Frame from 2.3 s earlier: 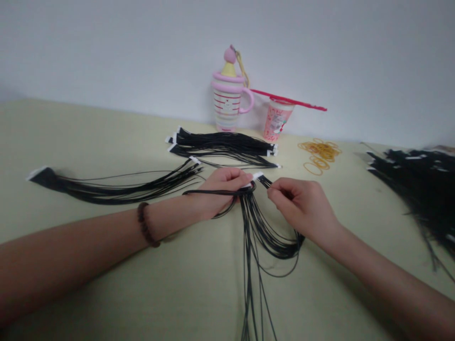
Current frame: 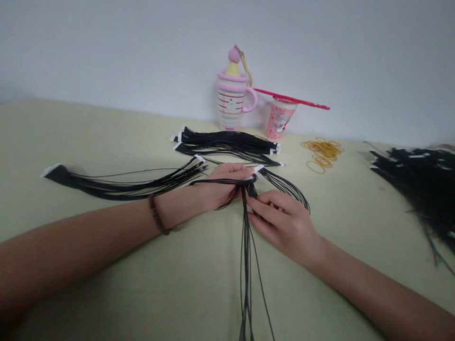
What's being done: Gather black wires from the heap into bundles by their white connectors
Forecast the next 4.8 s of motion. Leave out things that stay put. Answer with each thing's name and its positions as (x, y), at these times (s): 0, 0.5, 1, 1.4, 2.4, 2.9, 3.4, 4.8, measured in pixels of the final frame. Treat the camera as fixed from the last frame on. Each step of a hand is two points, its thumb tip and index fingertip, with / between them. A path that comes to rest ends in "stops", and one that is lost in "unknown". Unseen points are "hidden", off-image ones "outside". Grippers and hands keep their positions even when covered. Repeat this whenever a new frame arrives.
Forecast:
black wire bundle with white connectors: (249, 194) (248, 195) (250, 194) (250, 194) (259, 203) (257, 206) (257, 208) (258, 213)
left hand: (258, 173)/(258, 178) (258, 173)/(256, 178) (261, 177)/(257, 181) (263, 179)/(256, 183) (261, 173)/(254, 180) (260, 175)/(256, 180) (260, 174)/(252, 184) (264, 184)/(257, 194)
right hand: (254, 216)/(245, 202) (252, 213)/(243, 207) (257, 206)/(251, 207) (259, 204)/(252, 204) unknown

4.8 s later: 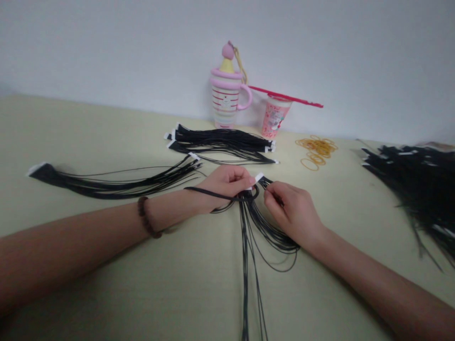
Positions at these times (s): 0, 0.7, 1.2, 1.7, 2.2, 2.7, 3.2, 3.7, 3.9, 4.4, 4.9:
black wire bundle with white connectors: (252, 210) (248, 202) (245, 198) (245, 197) (246, 197) (253, 205) (251, 207) (252, 208) (252, 208) (253, 211) (254, 213)
left hand: (258, 181)/(251, 191) (256, 174)/(251, 182) (255, 173)/(247, 181) (255, 172)/(248, 183) (256, 174)/(248, 183) (254, 173)/(246, 182) (256, 174)/(249, 182) (258, 174)/(251, 184) (258, 174)/(251, 185) (259, 178)/(252, 189) (260, 183)/(251, 193)
right hand: (268, 196)/(269, 204) (264, 206)/(257, 200) (254, 214)/(248, 207) (255, 216)/(244, 206) (259, 214)/(250, 206) (434, 102)/(407, 110) (277, 194)/(278, 203) (276, 194)/(276, 203) (275, 193)/(276, 203) (272, 197)/(274, 206) (268, 200)/(273, 206)

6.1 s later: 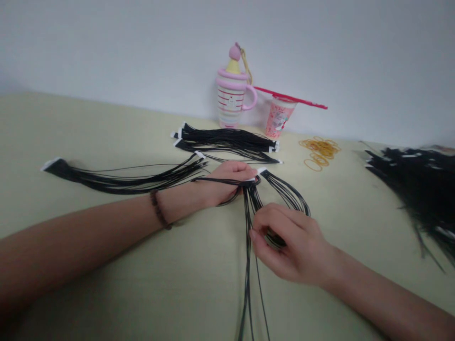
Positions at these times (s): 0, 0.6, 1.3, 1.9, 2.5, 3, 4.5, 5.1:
black wire bundle with white connectors: (252, 201) (251, 200) (251, 199) (251, 195) (251, 193) (249, 193) (259, 202) (260, 210)
left hand: (262, 173)/(252, 181) (259, 175)/(255, 178) (259, 174)/(254, 176) (259, 173)/(254, 178) (261, 174)/(255, 179) (265, 177)/(257, 184) (261, 173)/(255, 181) (264, 177)/(257, 190)
right hand: (258, 236)/(257, 237) (262, 235)/(251, 236) (254, 229)/(254, 220) (255, 224)/(248, 218) (252, 213)/(250, 204) (251, 204)/(248, 195) (340, 153)/(340, 165) (273, 195)/(275, 203)

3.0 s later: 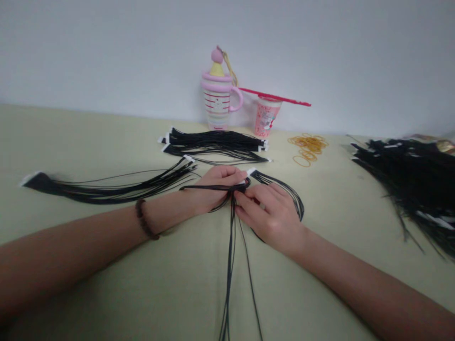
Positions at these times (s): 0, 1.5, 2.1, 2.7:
black wire bundle with white connectors: (237, 193) (247, 201) (249, 210) (250, 212)
right hand: (239, 205)/(236, 195) (318, 149)/(318, 160) (261, 194)/(263, 202) (262, 194)/(265, 201)

